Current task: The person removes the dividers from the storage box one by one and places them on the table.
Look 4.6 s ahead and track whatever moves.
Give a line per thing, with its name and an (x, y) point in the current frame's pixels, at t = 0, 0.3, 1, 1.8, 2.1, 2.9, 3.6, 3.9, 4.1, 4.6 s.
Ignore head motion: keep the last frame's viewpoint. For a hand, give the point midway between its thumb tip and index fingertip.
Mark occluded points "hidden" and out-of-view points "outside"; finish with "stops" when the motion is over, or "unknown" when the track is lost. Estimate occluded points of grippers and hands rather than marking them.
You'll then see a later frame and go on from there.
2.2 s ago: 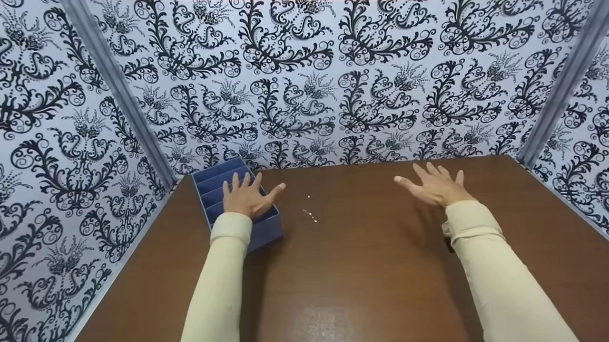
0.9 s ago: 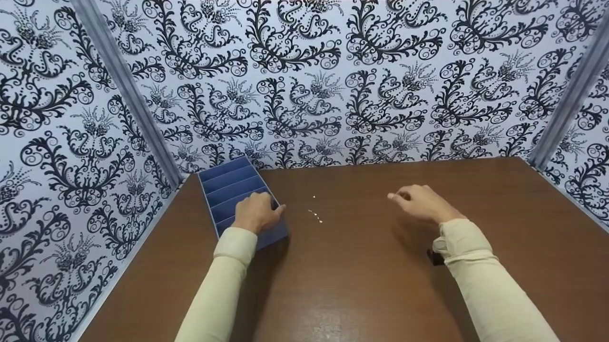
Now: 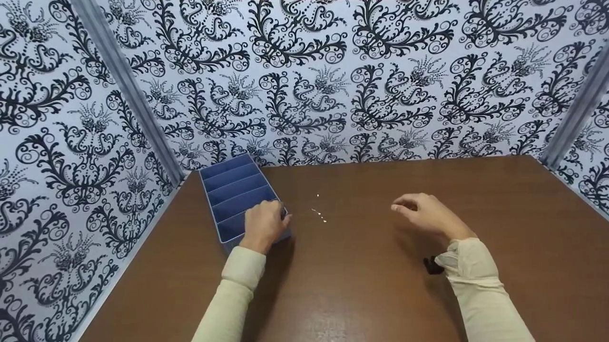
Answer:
blue plastic storage box: (242, 201) (242, 201) (242, 203) (258, 209) (267, 211) (290, 211) (333, 214) stops
blue plastic divider: (229, 175) (229, 175) (229, 175) (247, 182) (255, 183) (287, 179) (345, 182) stops
left hand: (288, 218) (290, 219) (287, 219) (307, 232) (316, 237) (333, 251) (353, 270) (347, 264) (344, 262) (332, 246)
right hand: (395, 210) (392, 215) (390, 220) (390, 224) (391, 225) (388, 228) (387, 224) (375, 218) (366, 221) (365, 225)

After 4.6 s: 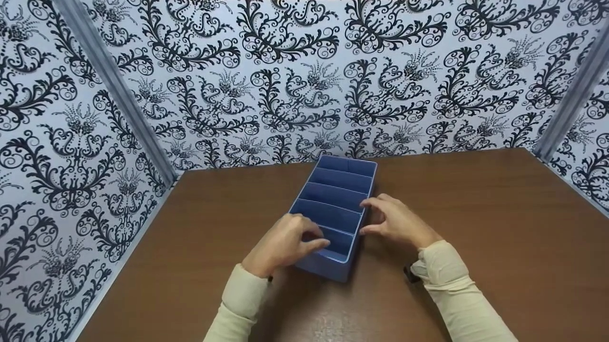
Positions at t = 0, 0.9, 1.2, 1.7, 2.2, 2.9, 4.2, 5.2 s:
blue plastic storage box: (330, 214) (337, 215) (340, 216) (342, 217) (342, 218) (336, 222) stops
blue plastic divider: (341, 180) (358, 183) (363, 185) (371, 191) (376, 196) (371, 205) (366, 203) (368, 208)
left hand: (329, 245) (293, 225) (289, 220) (275, 219) (276, 222) (272, 232) (266, 231) (266, 231)
right hand: (362, 222) (360, 231) (361, 234) (360, 241) (349, 245) (331, 250) (344, 230) (367, 206)

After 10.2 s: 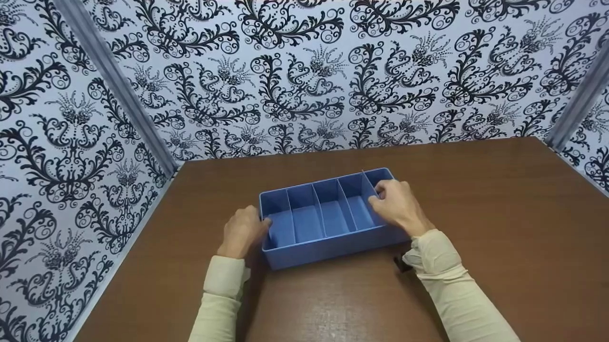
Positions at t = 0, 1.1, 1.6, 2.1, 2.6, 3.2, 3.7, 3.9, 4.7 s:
blue plastic divider: (373, 198) (373, 194) (374, 193) (375, 191) (378, 187) (379, 186) (381, 183) (385, 180) (401, 174)
right hand: (375, 200) (377, 192) (377, 190) (377, 187) (381, 181) (383, 178) (388, 174) (392, 172) (410, 167)

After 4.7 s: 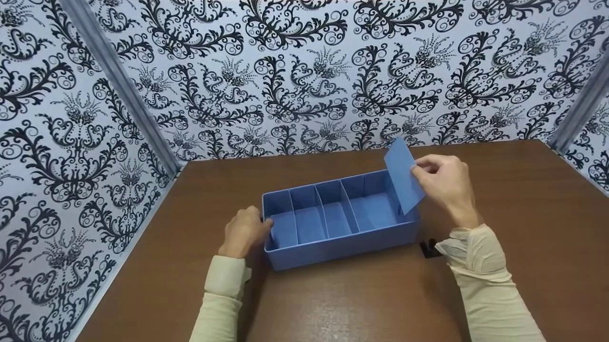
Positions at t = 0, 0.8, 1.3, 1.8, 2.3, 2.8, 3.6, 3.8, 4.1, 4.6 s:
blue plastic divider: (404, 176) (415, 177) (417, 182) (418, 186) (418, 188) (418, 192) (418, 197) stops
right hand: (413, 168) (425, 170) (427, 173) (427, 179) (427, 182) (426, 186) (426, 191) (426, 192) (428, 195) (429, 199)

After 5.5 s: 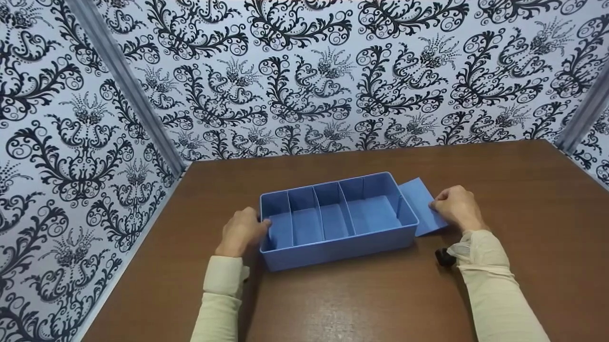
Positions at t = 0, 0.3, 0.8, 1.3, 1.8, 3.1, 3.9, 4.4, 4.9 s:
right hand: (433, 207) (434, 210) (434, 212) (436, 211) (433, 204) (409, 184) (385, 196) (374, 204) (365, 209)

